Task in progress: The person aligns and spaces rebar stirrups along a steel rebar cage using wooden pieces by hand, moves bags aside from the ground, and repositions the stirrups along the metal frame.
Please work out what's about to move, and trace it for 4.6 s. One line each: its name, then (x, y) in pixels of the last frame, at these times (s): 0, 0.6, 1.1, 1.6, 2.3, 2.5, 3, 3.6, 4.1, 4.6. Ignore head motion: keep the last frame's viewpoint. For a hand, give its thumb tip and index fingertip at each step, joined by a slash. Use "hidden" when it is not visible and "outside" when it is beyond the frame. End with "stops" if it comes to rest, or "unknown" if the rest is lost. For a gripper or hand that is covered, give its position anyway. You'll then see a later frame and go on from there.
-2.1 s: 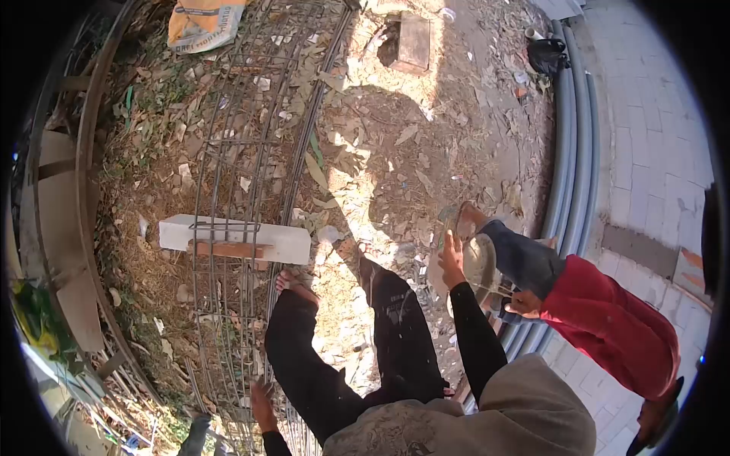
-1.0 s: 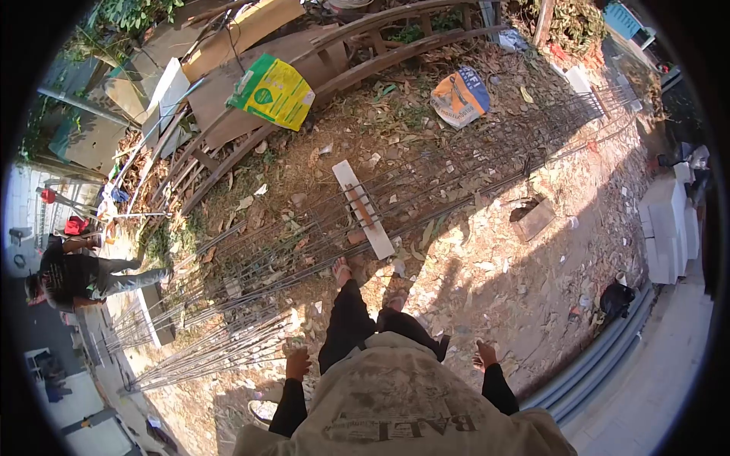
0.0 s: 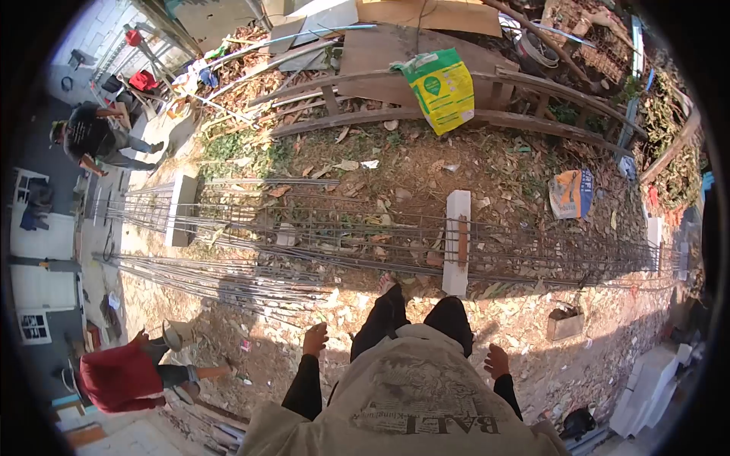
green and yellow mortar bag with white stuffing: (439, 90) (439, 90) (439, 90) (439, 90) (439, 90) (428, 69) (409, 62) (308, 65) (239, 116) (229, 157)
left hand: (325, 323)/(326, 324) (320, 341)/(324, 344) (291, 316)/(294, 316) (263, 231)/(270, 233) (333, 209)/(334, 220) (334, 162)/(330, 176) (376, 263)/(378, 278) (393, 227)/(399, 238) (306, 226)/(318, 236) (304, 158)/(314, 160)
right hand: (492, 345)/(489, 347) (496, 272)/(496, 274) (473, 310)/(476, 308) (479, 278)/(480, 278) (465, 90)/(468, 86) (445, 58)/(443, 49) (425, 33)/(423, 30) (292, 11)/(291, 9) (196, 70)/(197, 69) (188, 133)/(184, 130)

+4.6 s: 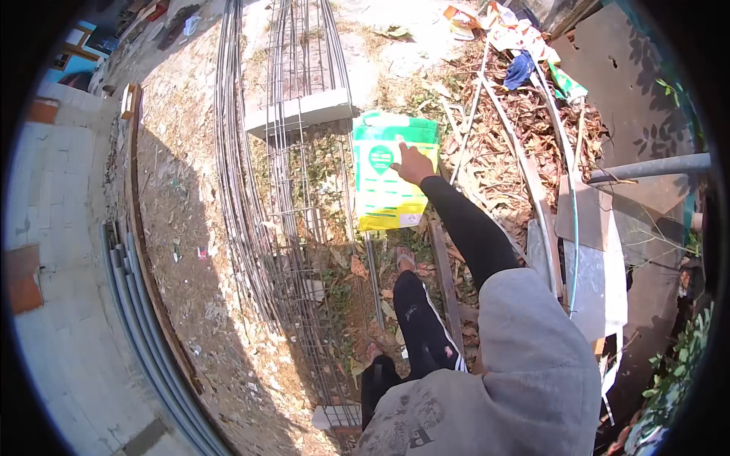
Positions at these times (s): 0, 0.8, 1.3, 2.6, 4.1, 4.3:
left hand: (343, 432)/(346, 432) (326, 330)/(331, 333) (270, 182)/(277, 188) (281, 131)/(285, 142) unknown
right hand: (392, 167)/(401, 142) (507, 175)/(519, 173) (478, 147)/(489, 147) (480, 118)/(488, 122) unknown

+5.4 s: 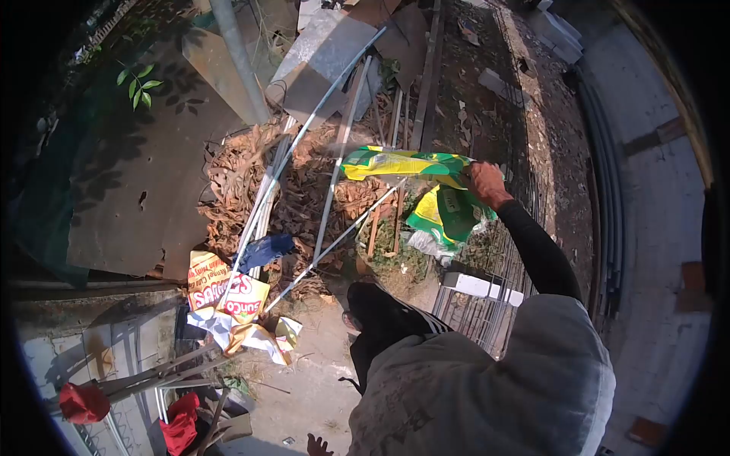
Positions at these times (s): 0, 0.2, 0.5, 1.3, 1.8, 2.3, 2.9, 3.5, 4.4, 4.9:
flat torn green and yellow mortar bag: (411, 166) (494, 218) (533, 271) (558, 227) (556, 157) (544, 111) (520, 66) (496, 26) (466, 46) (466, 46)
left hand: (309, 433)/(312, 433) (299, 401)/(298, 401) (308, 313)/(302, 310) (370, 258)/(363, 262) (426, 96)/(417, 101) (409, 138)/(402, 148) (446, 76)/(440, 83) (443, 22)/(436, 29) (459, 19)/(453, 25) (449, 8)/(442, 11)
right hand: (463, 179)/(469, 173) (516, 232)/(520, 233) (552, 285)/(553, 288) (574, 244)/(572, 246) (575, 170)/(574, 174) (561, 120)/(561, 123) (533, 68)/(533, 70) (509, 26)/(510, 29) (474, 21)/(472, 25) (544, 64)/(543, 67)

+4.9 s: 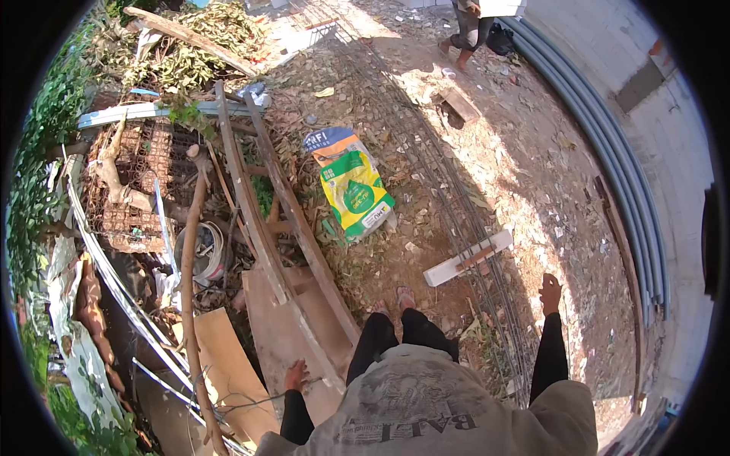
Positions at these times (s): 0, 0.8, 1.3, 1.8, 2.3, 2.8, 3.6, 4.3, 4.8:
left hand: (303, 358)/(301, 359) (338, 330)/(334, 324) (424, 330)/(418, 320) (456, 331)/(453, 321) (477, 308)/(478, 300) (455, 315)/(456, 309) (426, 321)/(428, 315) (452, 292)/(449, 285) (458, 306)/(458, 297)
right hand: (541, 276)/(540, 276) (443, 395)/(422, 393) (438, 417)/(419, 405) (429, 414)/(411, 402) (410, 416)/(396, 401) (397, 414)/(384, 403) (423, 433)/(416, 427) (447, 419)/(436, 415) (476, 420)/(466, 417)

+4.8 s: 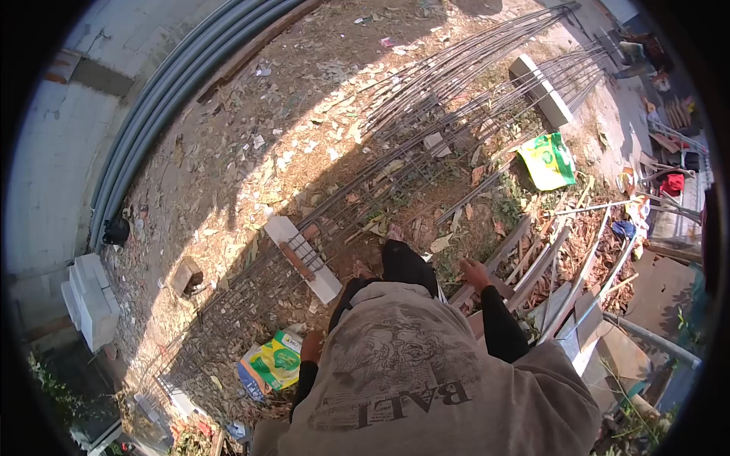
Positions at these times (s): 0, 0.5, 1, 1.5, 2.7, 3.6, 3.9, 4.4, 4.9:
long dry leaf: hidden hidden hidden hidden hidden (501, 98) (501, 98) (465, 79) (476, 92)
left hand: (322, 334)/(319, 325) (301, 267)/(300, 265) (296, 231)/(295, 225) (259, 54)/(258, 60) outside (540, 21)/(539, 23) (546, 72)/(548, 77) (534, 82)/(536, 88) (534, 82)/(536, 88)
right hand: (460, 259)/(461, 260) (460, 255)/(460, 259) (445, 221)/(443, 229) (426, 161)/(424, 172) (499, 48)/(499, 57) (509, 72)/(495, 73) (499, 97)/(486, 100) (478, 72)/(472, 77) (495, 80)/(488, 83)

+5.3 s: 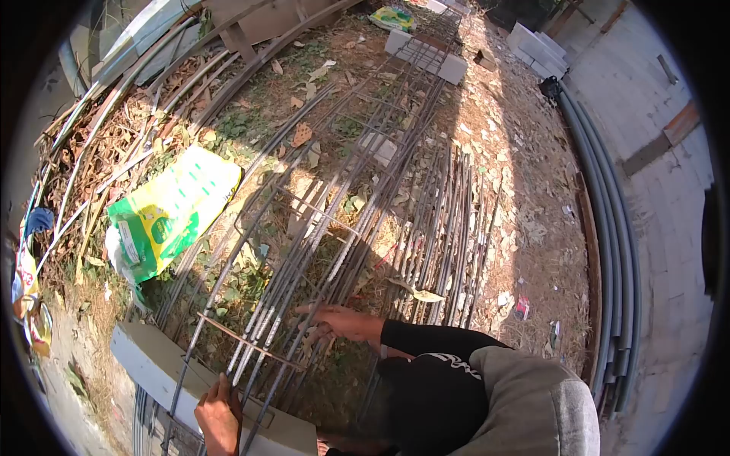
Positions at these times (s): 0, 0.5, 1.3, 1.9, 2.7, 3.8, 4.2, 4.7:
rectangular steel stirrup: (222, 390) (222, 390) (215, 382) (210, 387) (207, 386) stops
left hand: (232, 396)/(223, 376) (230, 394)/(223, 379) (228, 395)/(226, 386) (221, 401)/(218, 395) (233, 399)/(224, 397) (236, 394)/(228, 396) (228, 397)/(222, 396) (227, 394)/(211, 385)
right hand: (312, 319)/(299, 315) (287, 322)/(279, 313) (282, 315)/(283, 324) (279, 316)/(280, 324) (280, 304)/(280, 304) (312, 327)/(313, 331) (340, 346)/(342, 344) (303, 356)/(321, 348)

